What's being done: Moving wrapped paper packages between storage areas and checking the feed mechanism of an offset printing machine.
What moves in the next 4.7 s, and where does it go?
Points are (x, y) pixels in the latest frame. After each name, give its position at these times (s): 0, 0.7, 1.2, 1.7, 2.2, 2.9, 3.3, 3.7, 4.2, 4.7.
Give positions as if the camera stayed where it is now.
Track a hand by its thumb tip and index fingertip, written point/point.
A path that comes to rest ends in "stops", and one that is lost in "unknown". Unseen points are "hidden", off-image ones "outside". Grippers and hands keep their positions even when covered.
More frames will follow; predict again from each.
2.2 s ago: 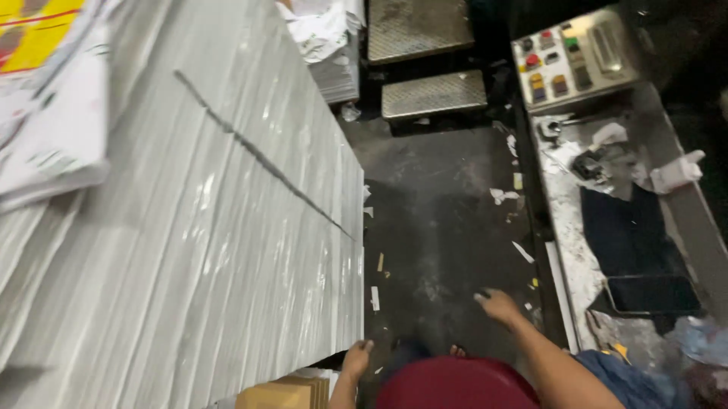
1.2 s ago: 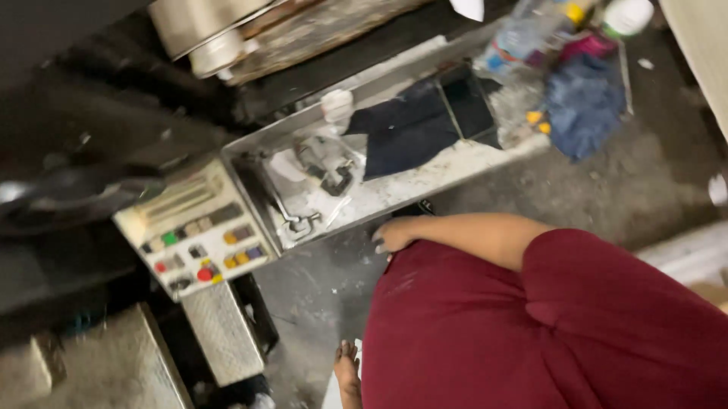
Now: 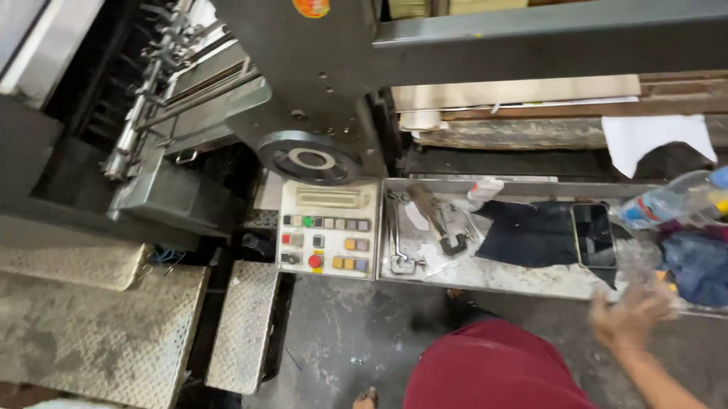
left hand: (376, 378)/(376, 390) outside unknown
right hand: (601, 289)/(629, 270) (445, 288)/(442, 270) (341, 311)/(327, 297) (240, 290)/(223, 276) (187, 326)/(166, 311) (239, 338)/(244, 328) outside outside outside outside

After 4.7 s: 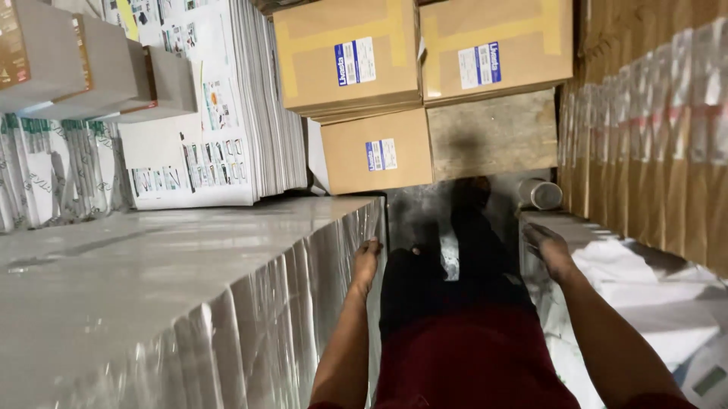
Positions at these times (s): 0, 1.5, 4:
plain brown wrapped paper packages with blue label: (378, 151) (383, 159) (454, 142)
left hand: (374, 236)/(380, 241) (330, 144)/(330, 143) (398, 164)/(400, 170)
right hand: (530, 227)/(528, 223) (417, 142)/(426, 134) (501, 88)/(503, 105)

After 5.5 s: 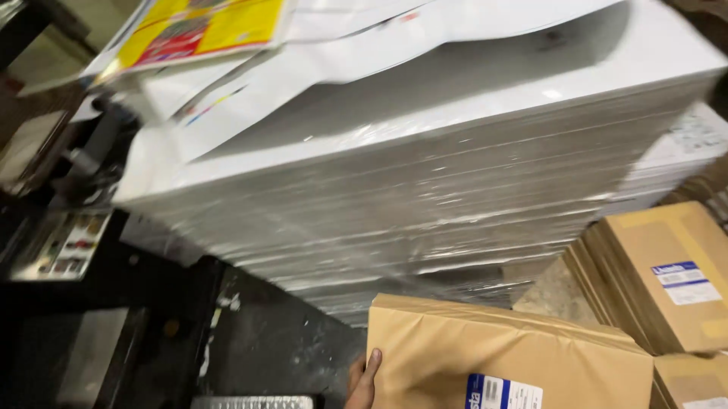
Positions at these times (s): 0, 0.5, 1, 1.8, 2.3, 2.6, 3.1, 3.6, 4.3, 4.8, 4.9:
plain brown wrapped paper packages with blue label: (508, 364) (374, 369) outside (218, 319) (237, 257) (247, 223) (252, 161) (263, 108) (300, 77) (333, 93) (340, 96)
left hand: (375, 348)/(383, 345) outside outside (64, 365)/(84, 358) (100, 234)/(116, 238) (127, 179)/(143, 184) (152, 110)/(166, 120) (184, 57)/(196, 70) outside/(269, 17) (333, 14)/(333, 26) (345, 19)/(344, 31)

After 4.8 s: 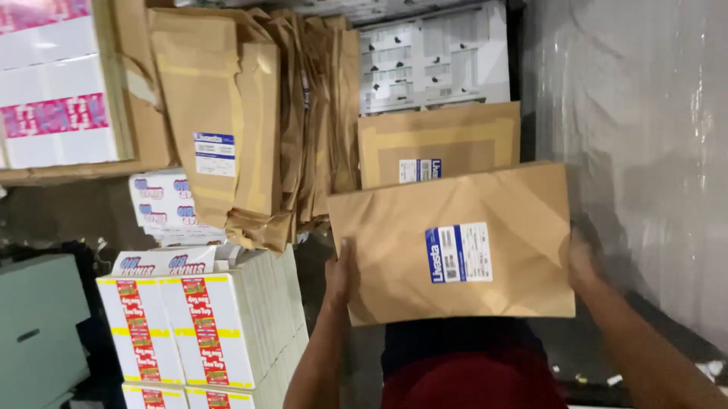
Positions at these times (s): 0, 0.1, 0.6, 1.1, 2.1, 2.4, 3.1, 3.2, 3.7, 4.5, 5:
plain brown wrapped paper packages with blue label: (455, 244) (449, 230) (440, 178) (441, 170) (419, 138) (419, 138) (419, 138) hidden hidden hidden hidden
left hand: (342, 245)/(350, 246) (347, 214)/(355, 218) (355, 160)/(360, 173) (354, 155)/(354, 163) (347, 281)/(345, 263) (397, 289)/(395, 274) (647, 359)/(634, 333) (664, 344)/(647, 322) outside outside outside
right hand: (574, 215)/(557, 218) (567, 206)/(552, 210) (534, 149)/(535, 149) (506, 151)/(509, 159) (493, 369)/(496, 367) (492, 396)/(498, 394) outside outside outside outside outside

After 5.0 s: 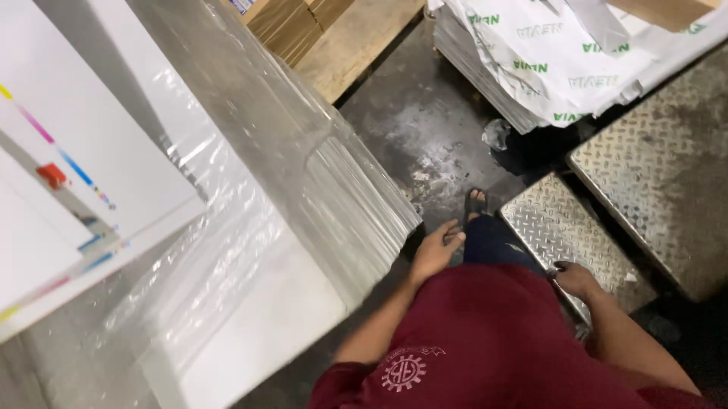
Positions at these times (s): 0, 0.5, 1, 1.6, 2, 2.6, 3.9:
left hand: (461, 237)/(455, 223) (420, 143)/(417, 147) (354, 95)/(366, 102) outside/(321, 8) outside/(332, 10) outside/(318, 7) (333, 26)/(338, 38)
right hand: (547, 272)/(555, 264) (538, 78)/(540, 75) (479, 30)/(482, 33) outside outside outside outside

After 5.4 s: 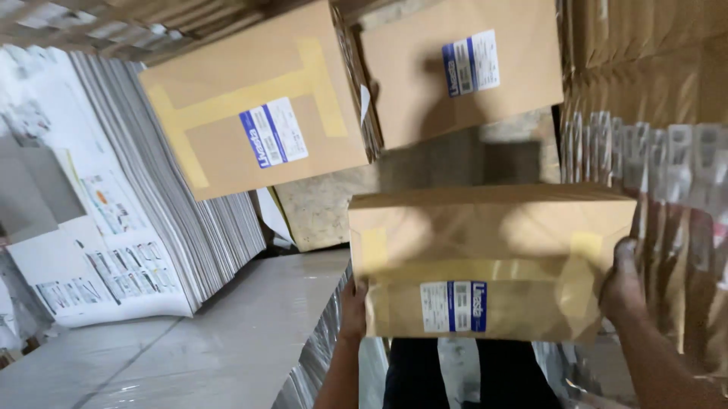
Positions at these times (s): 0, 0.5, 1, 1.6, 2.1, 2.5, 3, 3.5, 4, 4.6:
yellow-taped brown wrapped paper packages: (487, 267) (489, 319) (447, 368) outside outside outside outside outside outside outside
left hand: (366, 282)/(371, 272) outside outside outside outside outside outside outside outside outside

